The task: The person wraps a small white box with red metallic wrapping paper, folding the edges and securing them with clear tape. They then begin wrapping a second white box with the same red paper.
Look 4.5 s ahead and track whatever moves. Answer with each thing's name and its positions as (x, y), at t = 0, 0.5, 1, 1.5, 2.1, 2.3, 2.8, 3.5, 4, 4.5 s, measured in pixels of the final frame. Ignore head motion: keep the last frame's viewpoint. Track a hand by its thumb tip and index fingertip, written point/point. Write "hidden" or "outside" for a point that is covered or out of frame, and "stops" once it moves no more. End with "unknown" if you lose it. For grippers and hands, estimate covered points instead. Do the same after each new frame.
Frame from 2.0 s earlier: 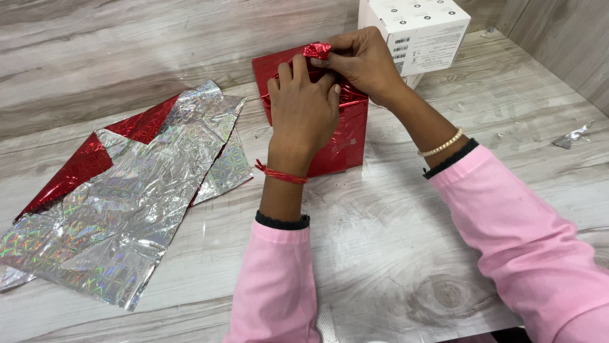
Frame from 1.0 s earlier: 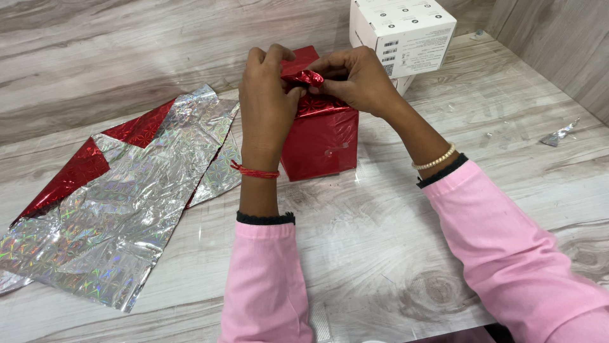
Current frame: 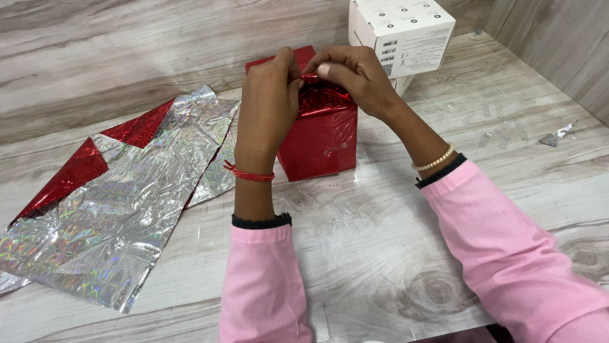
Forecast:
left hand: (297, 77)/(292, 74) (297, 76)/(294, 73) (312, 90)/(300, 81) (300, 84)/(294, 81) (300, 89)/(300, 83) (293, 97)/(304, 92) (284, 115)/(307, 100) (271, 103)/(284, 79) (266, 104)/(274, 97) (260, 95)/(263, 62)
right hand: (323, 70)/(309, 73) (309, 85)/(312, 81) (309, 84)/(314, 79) (315, 89)/(312, 78) (319, 91)/(316, 86) (322, 96)/(314, 93) (332, 92)/(316, 90) (332, 125)/(309, 102) (328, 128)/(293, 78) (320, 136)/(290, 105)

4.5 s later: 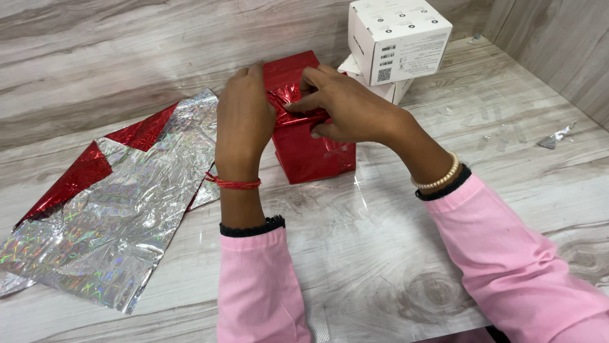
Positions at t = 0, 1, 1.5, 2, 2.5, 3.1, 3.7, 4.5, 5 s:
left hand: (258, 99)/(260, 66) (292, 94)/(286, 74) (284, 41)/(285, 39) (309, 98)/(283, 79) (302, 94)/(297, 79) (297, 78)/(293, 75) (298, 71)/(311, 66) (309, 56)/(312, 66) (311, 49)/(312, 66)
right hand: (317, 139)/(287, 108) (326, 84)/(310, 66) (310, 88)/(311, 50) (332, 72)/(330, 64) (330, 87)/(329, 78) (340, 84)/(315, 88) (345, 73)/(322, 76) (355, 67)/(331, 73) (340, 76)/(325, 82)

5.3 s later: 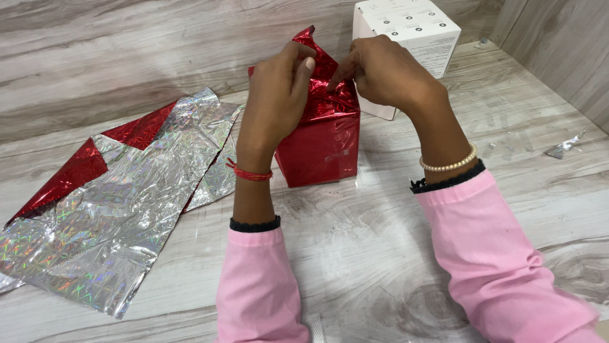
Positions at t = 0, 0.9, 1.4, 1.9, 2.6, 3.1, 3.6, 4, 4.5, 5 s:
left hand: (310, 58)/(310, 58) (311, 95)/(318, 78) (300, 93)/(294, 93) (293, 87)/(305, 74) (307, 63)/(316, 56) (321, 52)/(323, 64) (290, 100)/(306, 87) (308, 108)/(319, 97) (320, 106)/(318, 107) (327, 105)/(325, 107)
right hand: (361, 75)/(338, 78) (361, 80)/(337, 84) (371, 83)/(347, 85) (351, 93)/(326, 90) (349, 86)/(321, 89) (349, 81)/(332, 86) (360, 82)/(331, 84) (351, 46)/(339, 56) (329, 66)/(315, 61) (321, 37)/(305, 30)

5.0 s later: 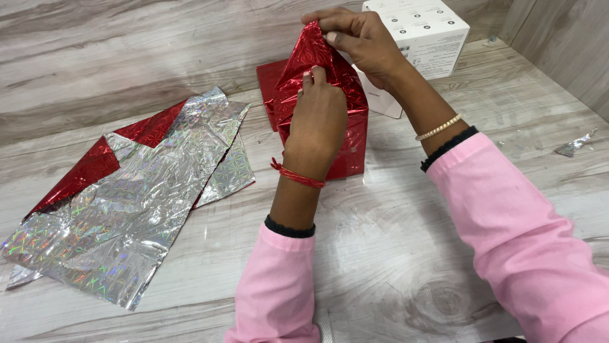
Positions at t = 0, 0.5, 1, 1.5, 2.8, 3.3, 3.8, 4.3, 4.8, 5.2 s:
box wrapped in red foil paper: (324, 118) (323, 119) (322, 119) (324, 121) (324, 121) (325, 124) (325, 126) (325, 127) stops
left hand: (334, 106)/(331, 108) (335, 111)/(329, 112) (336, 108)/(328, 112) (331, 102)/(326, 108) (330, 101)/(322, 106) (318, 102)/(325, 94) (317, 101)/(324, 98) (318, 99)/(329, 94) (315, 104)/(336, 94) (267, 99)/(277, 83)
right hand: (328, 38)/(312, 32) (336, 32)/(319, 24) (317, 57)/(317, 39) (322, 49)/(318, 37) (316, 59)/(313, 39) (322, 73)/(316, 51) (323, 74)/(318, 68) (327, 77)/(324, 70) (327, 79)/(323, 71) (329, 99)/(326, 93)

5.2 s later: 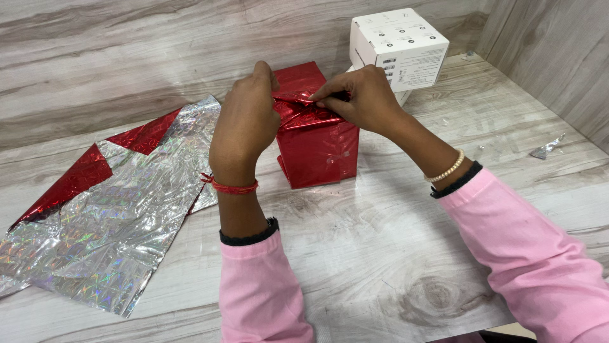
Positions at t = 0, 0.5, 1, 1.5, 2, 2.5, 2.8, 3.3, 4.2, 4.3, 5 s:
left hand: (262, 104)/(271, 89) (304, 103)/(314, 79) (296, 104)/(301, 94) (292, 115)/(291, 114) (311, 128)/(303, 116) (293, 114)/(275, 91) (316, 132)/(307, 97) (298, 117)/(278, 95) (316, 139)/(309, 106) (317, 137)/(308, 107) (315, 132)/(307, 106)
right hand: (320, 104)/(317, 98) (320, 131)/(311, 106) (316, 136)/(313, 105) (316, 137)/(313, 105) (316, 134)/(313, 110) (315, 137)/(315, 111) (316, 136)/(316, 110) (316, 137)/(316, 110) (316, 138)/(314, 110) (316, 136)/(317, 112) (332, 136)/(328, 101)

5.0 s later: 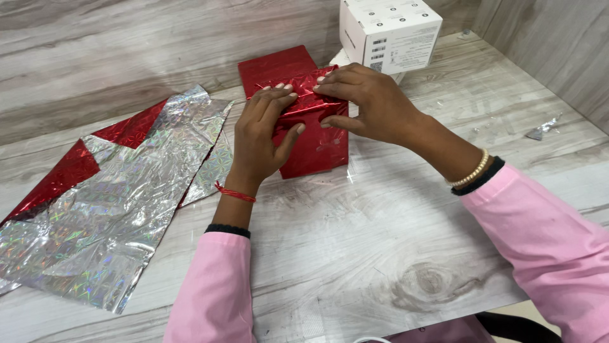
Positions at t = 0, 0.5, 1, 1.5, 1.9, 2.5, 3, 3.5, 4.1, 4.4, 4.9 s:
piece of clear tape: hidden hidden (468, 104) (464, 104) (457, 110) (373, 67) (315, 87) (304, 92) stops
right hand: (322, 127)/(317, 89) (457, 85)/(453, 80) (477, 100)/(467, 98) (476, 107)/(465, 103) (458, 108)/(461, 106) (384, 56)/(376, 54) (326, 66)/(319, 77) (307, 86)/(313, 77) (304, 79)/(313, 60) (304, 86)/(314, 67) (303, 100)/(314, 72)

